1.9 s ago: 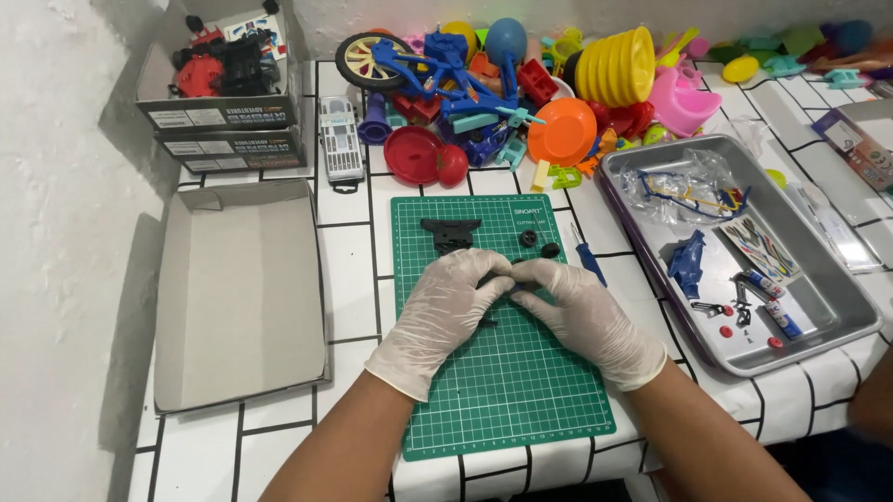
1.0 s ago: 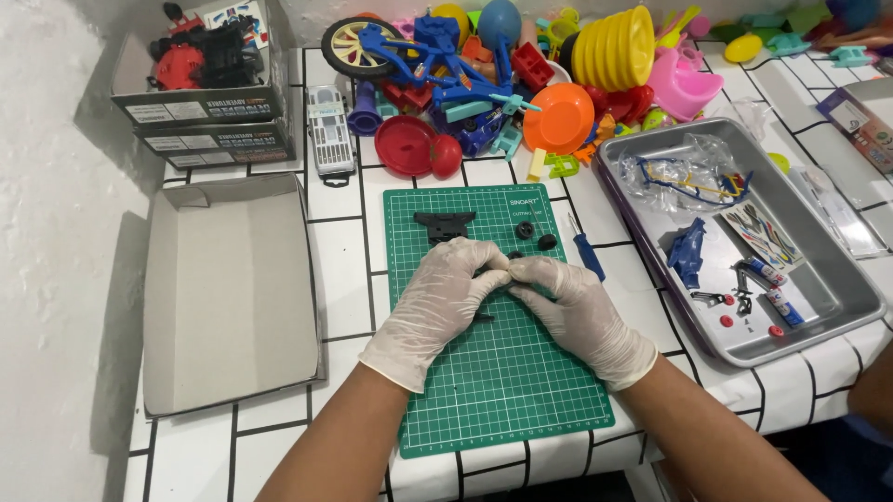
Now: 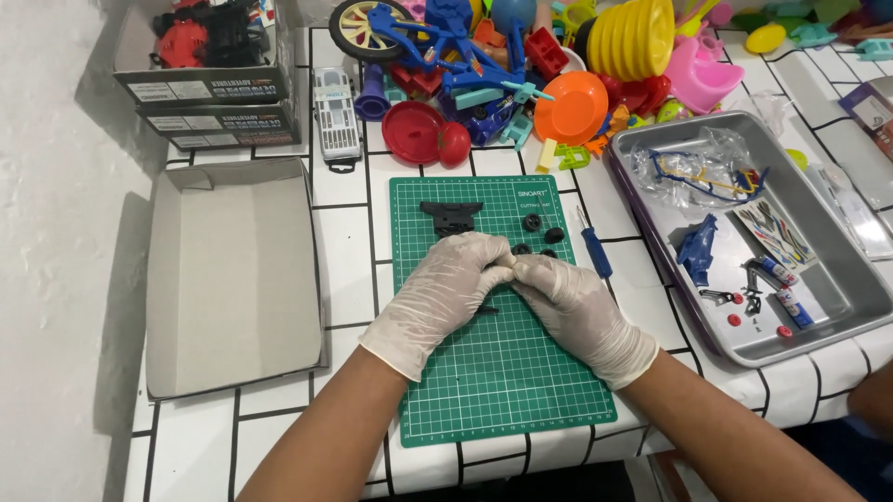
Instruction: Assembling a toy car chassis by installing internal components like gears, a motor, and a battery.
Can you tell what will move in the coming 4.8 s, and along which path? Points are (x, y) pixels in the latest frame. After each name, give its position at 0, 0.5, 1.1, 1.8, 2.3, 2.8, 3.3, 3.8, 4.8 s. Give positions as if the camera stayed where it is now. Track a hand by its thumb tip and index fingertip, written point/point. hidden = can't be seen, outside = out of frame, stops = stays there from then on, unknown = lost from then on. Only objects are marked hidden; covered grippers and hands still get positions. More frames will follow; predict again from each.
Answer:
small silver and blue motor: hidden (542, 249) (529, 217) (537, 226) (531, 220) (448, 255) (451, 278) stops
left hand: (517, 272)/(509, 276) (520, 248)/(530, 222) (523, 247)/(526, 202) (533, 247)/(530, 213) (493, 220)/(501, 189) (387, 185)/(397, 163) (418, 197)/(425, 191) (437, 222)/(440, 222) (424, 260)/(440, 224)
right hand: (515, 280)/(508, 272) (539, 265)/(542, 229) (534, 228)/(528, 195) (542, 224)/(524, 214) (536, 226)/(524, 196) (458, 268)/(444, 237) (456, 289)/(446, 271) (460, 287)/(448, 275) (454, 287)/(442, 270)

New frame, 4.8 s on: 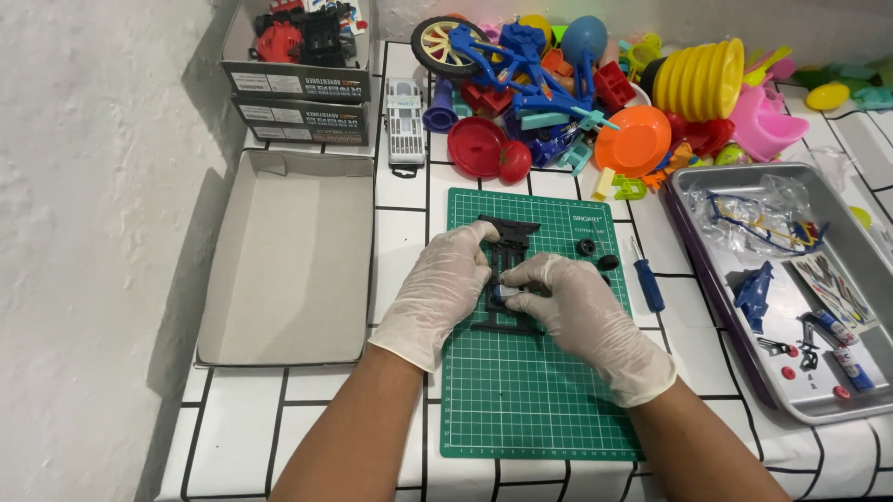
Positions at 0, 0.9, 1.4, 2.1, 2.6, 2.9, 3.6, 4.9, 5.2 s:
black toy car chassis: (507, 275) (507, 275) (510, 273) (526, 256) (527, 250) (525, 251) (532, 246) (546, 209) (561, 220)
small silver and blue motor: (505, 291) (502, 294) (513, 291) (528, 273) (533, 269) (530, 271) (536, 268) (550, 245) (559, 251)
left hand: (481, 270)/(499, 237) (482, 272)/(498, 239) (486, 270)/(502, 237) (505, 253)/(513, 212) (507, 251)/(511, 211) (505, 254)/(512, 214) (513, 250)/(520, 206) (561, 250)/(545, 204) (568, 260)/(561, 217)
right hand: (509, 300)/(499, 282) (512, 299)/(501, 286) (548, 276)/(536, 267) (568, 237)/(566, 213) (528, 267)/(521, 249) (522, 269)/(519, 252) (519, 270)/(520, 246) (557, 243)/(555, 221) (563, 236)/(558, 221)

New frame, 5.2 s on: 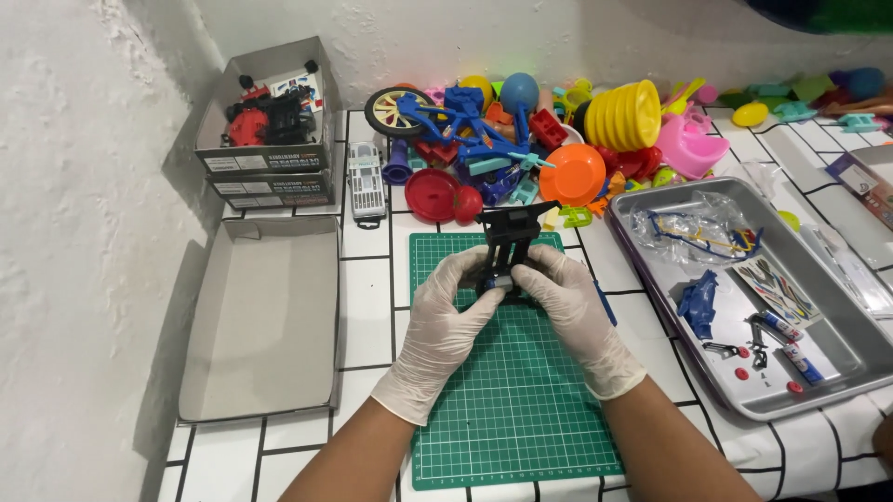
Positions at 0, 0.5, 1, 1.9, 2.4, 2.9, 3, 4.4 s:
black toy car chassis: (507, 252) (506, 253) (511, 278) (511, 290) (511, 291) (509, 286) stops
small silver and blue motor: (500, 282) (500, 284) (507, 301) (511, 314) (505, 312) (508, 303) stops
blue and white battery: (802, 364) (802, 364) (802, 364) (802, 364) (802, 364) (802, 364) (802, 364) (670, 298)
left hand: (508, 288)/(496, 251) (509, 290)/(497, 253) (521, 307)/(512, 263) (532, 315)/(521, 275) (536, 307)/(521, 275) (523, 300)/(513, 267) (516, 296)/(509, 264) (506, 299)/(498, 259)
right hand: (502, 268)/(498, 255) (498, 273)/(493, 261) (523, 266)/(545, 207) (524, 269)/(519, 226) (535, 264)/(515, 236) (571, 243)/(566, 258) (611, 250)/(606, 276) (654, 309)/(636, 286)

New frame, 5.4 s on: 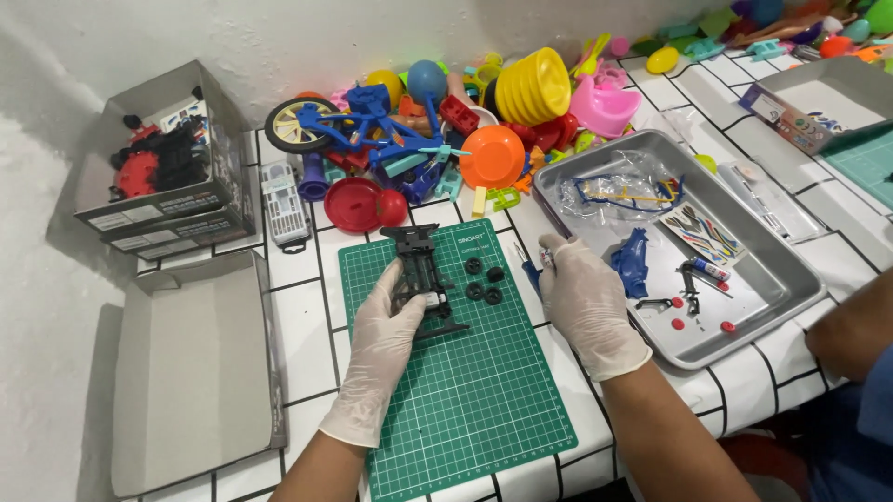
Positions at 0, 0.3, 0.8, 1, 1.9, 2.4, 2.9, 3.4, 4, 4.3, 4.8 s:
black toy car chassis: (421, 280) (434, 277) (425, 269) (400, 267) (392, 274) (382, 272) (387, 270) (395, 299) (432, 340) (448, 368) (437, 357)
small silver and blue motor: (428, 298) (435, 300) (425, 290) (405, 287) (411, 286) (407, 274) (413, 268) (422, 286) (456, 322) (471, 352) (463, 330)
blue and white battery: (547, 261) (461, 245) (459, 227) (477, 233) (473, 251) stops
black wheel with metal axle: (495, 275) (495, 275) (495, 275) (495, 275) (494, 255) (493, 244) (514, 246) (517, 259) (513, 261) (481, 282) (475, 289)
small light green gear: hidden hidden hidden hidden hidden (492, 274) (492, 274) (492, 274) (471, 291) (460, 299) (454, 305)
left hand: (432, 296)/(407, 257) (441, 299)/(424, 258) (431, 298)/(418, 257) (408, 293)/(390, 257) (422, 291)/(398, 258) (383, 273)/(376, 263) (289, 273)/(355, 245) (328, 269)/(377, 279) (374, 282)/(424, 297) (441, 335)/(447, 324) (438, 367)/(454, 304)
right hand: (550, 269)/(542, 244) (467, 239)/(471, 208) (472, 225)/(479, 199) (487, 244)/(482, 225) (477, 279)/(472, 269) (494, 238)/(486, 220) (503, 257)/(499, 235) (507, 270)/(495, 255) (491, 278)/(491, 270) (460, 301)/(459, 295) (461, 306)/(460, 303)

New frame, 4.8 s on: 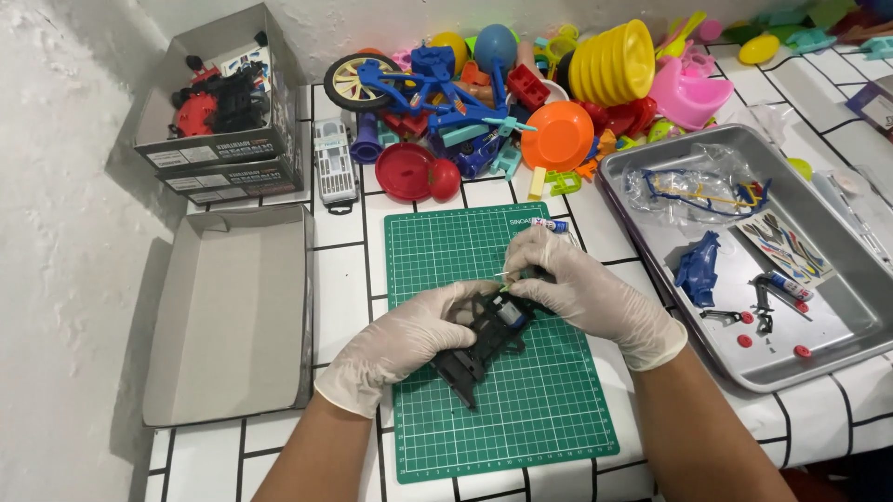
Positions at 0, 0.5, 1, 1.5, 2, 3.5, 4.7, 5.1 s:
black toy car chassis: (480, 339) (481, 347) (474, 345) (471, 328) (448, 298) (457, 290) (456, 283) (457, 283)
small silver and blue motor: (511, 315) (505, 315) (500, 314) (491, 301) (457, 263) stops
black wheel with metal axle: (530, 273) (521, 281) (530, 268) (539, 254) (514, 253) (515, 254) (509, 251) (507, 251)
small light green gear: (505, 287) (491, 292) (486, 289) (480, 285) (438, 254) stops
left hand: (482, 350)/(503, 287) (483, 319)/(491, 280) (501, 297)/(500, 281) (491, 284)/(487, 271) (442, 249)/(448, 242) (443, 251)/(444, 234) stops
right hand: (510, 290)/(510, 286) (504, 297)/(506, 296) (496, 295)/(498, 296) (524, 270)/(502, 241) (533, 258)/(517, 240) (507, 264)/(509, 244) stops

